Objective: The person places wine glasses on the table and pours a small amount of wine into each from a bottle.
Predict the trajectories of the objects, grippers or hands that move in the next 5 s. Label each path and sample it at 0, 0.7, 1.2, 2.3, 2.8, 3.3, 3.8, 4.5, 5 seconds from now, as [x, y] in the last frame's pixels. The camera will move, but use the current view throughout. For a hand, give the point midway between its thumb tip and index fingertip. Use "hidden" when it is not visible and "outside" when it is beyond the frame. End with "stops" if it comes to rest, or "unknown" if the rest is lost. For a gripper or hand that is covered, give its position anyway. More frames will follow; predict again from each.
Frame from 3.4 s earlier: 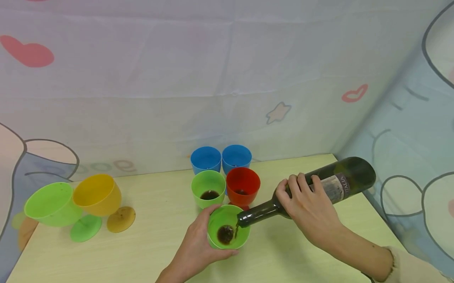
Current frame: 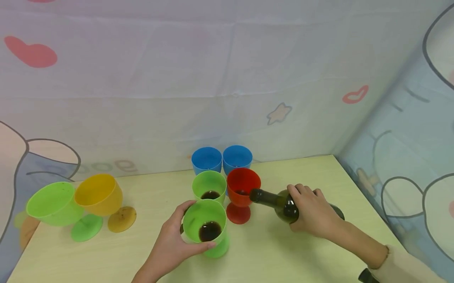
green plastic wine glass: [207, 227] [167, 205] [169, 189] [178, 173] stops
dark green wine bottle: [295, 207] [302, 188] stops
left hand: [206, 215] [167, 192] [166, 174] [175, 160] [166, 166] [144, 177] [112, 181] [102, 186] [102, 185]
right hand: [286, 205] [293, 182] stops

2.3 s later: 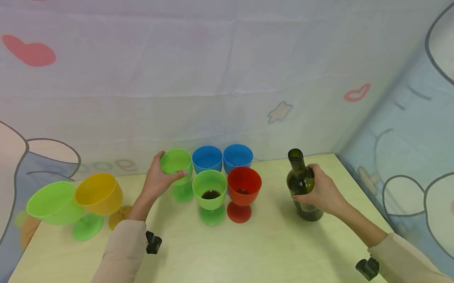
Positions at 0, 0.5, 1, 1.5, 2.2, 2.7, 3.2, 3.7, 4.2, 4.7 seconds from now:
yellow plastic wine glass: [104, 201] [104, 201] [104, 201] [104, 201] [104, 201] [104, 201] [104, 201] [106, 201] [127, 202] [152, 212]
left hand: [175, 159] [166, 165] [144, 177] [112, 181] [103, 185] [102, 185] [103, 185] [106, 184] [126, 185] [151, 195]

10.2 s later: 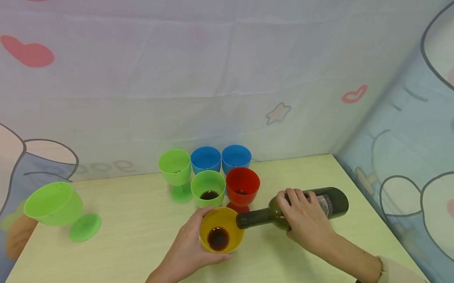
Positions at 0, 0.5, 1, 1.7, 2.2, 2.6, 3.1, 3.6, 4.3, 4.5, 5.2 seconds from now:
yellow plastic wine glass: [221, 233] [205, 232] [174, 221] [170, 207] [174, 201] stops
dark green wine bottle: [295, 208] [294, 207] [294, 193] [298, 190] stops
left hand: [223, 222] [208, 220] [176, 209] [171, 193] [173, 187] [171, 185] [151, 188] [101, 185] [50, 192] [49, 194] [55, 197]
right hand: [279, 208] [282, 205] [289, 190] [291, 184] stops

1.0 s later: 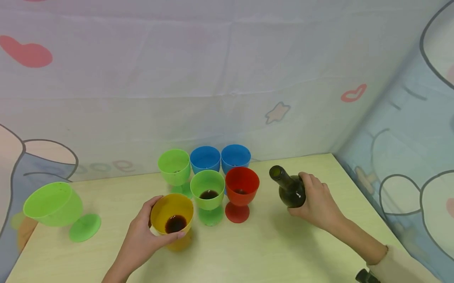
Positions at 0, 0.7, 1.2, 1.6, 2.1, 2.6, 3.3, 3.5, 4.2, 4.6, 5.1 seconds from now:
yellow plastic wine glass: [174, 221] [170, 207] [173, 200] stops
green plastic wine glass: [60, 211] [60, 211] [60, 211] [60, 211] [60, 211] [60, 211] [60, 211] [60, 211] [60, 211] [61, 212] [75, 213]
left hand: [176, 209] [170, 193] [172, 187] [171, 185] [151, 187] [101, 185] [49, 193] [49, 194] [54, 197] [58, 199] [74, 197]

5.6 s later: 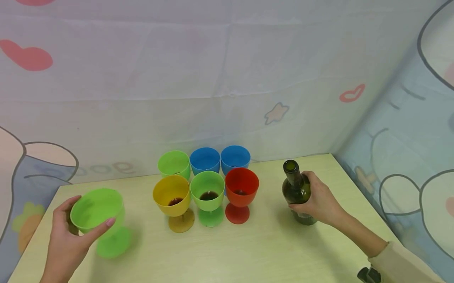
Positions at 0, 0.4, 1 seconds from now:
green plastic wine glass: [101, 219] [130, 227] hidden
left hand: [103, 203] [132, 211] unknown

